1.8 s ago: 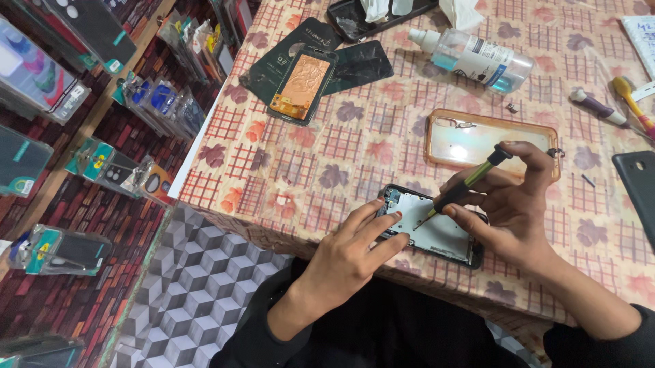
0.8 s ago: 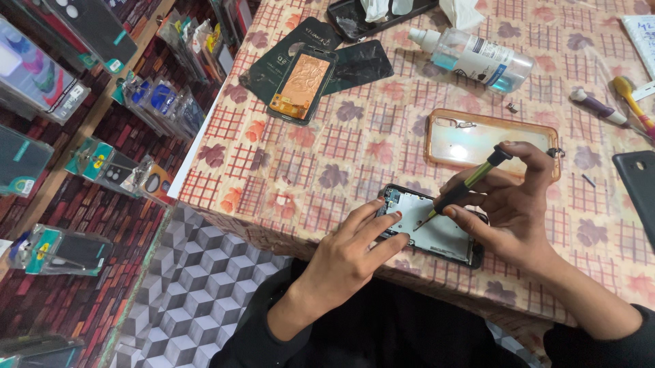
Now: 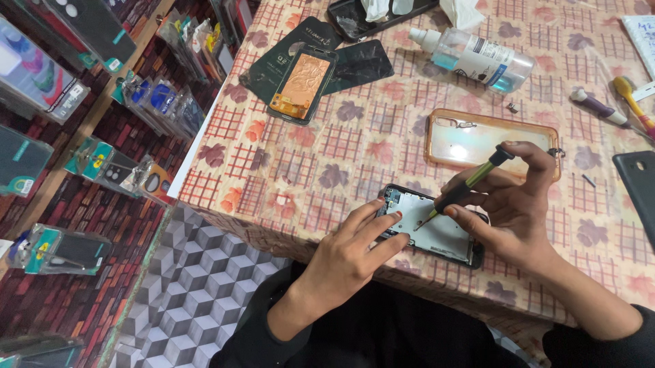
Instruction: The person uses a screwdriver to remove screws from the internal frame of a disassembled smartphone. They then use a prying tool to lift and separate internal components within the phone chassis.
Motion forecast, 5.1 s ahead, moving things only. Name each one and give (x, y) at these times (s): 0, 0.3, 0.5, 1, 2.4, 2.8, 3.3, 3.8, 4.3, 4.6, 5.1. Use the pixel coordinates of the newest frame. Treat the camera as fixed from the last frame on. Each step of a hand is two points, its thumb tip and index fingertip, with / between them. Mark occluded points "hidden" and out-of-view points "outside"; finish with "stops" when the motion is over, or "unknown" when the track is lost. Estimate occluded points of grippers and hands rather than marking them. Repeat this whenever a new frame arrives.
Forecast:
black and green screwdriver: (462, 188) (461, 188) (460, 190) (460, 190) (460, 190) (460, 191) (461, 195) (462, 194) (455, 205) (452, 228) (454, 215)
right hand: (453, 210)/(499, 151) (451, 212)/(496, 153) (450, 214)/(494, 155) (449, 214)/(493, 159) (452, 213)/(496, 156) (451, 214)/(494, 157) (452, 217)/(498, 166) (453, 219)/(501, 166) (446, 227)/(487, 184) (428, 244)/(471, 210) (436, 232)/(491, 198)

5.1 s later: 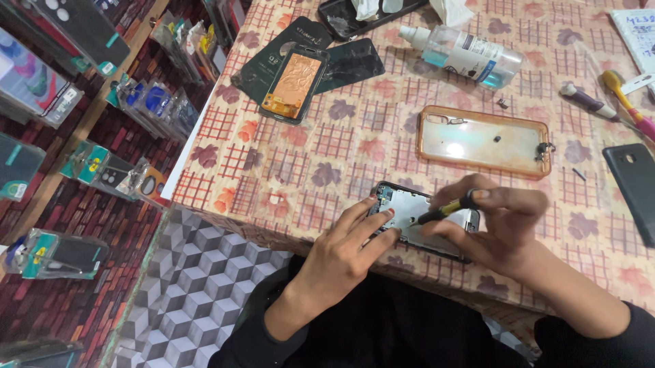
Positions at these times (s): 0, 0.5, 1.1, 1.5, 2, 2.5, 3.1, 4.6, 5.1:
black and green screwdriver: (444, 211) (435, 211) (440, 212) (446, 189) (440, 262) (439, 182) (429, 209) (522, 121) (489, 90)
disassembled smartphone chassis: (425, 221) (424, 221) (424, 221) (424, 222) (426, 217) (425, 218) (426, 216) (430, 221) (437, 225)
right hand: (428, 228)/(479, 192) (438, 236)/(460, 204) (422, 231)/(470, 196) (443, 201)/(471, 154) (463, 286)/(431, 240) (421, 206)/(464, 154) (409, 241)/(445, 187) (504, 133)/(570, 107) (478, 115)/(533, 61)

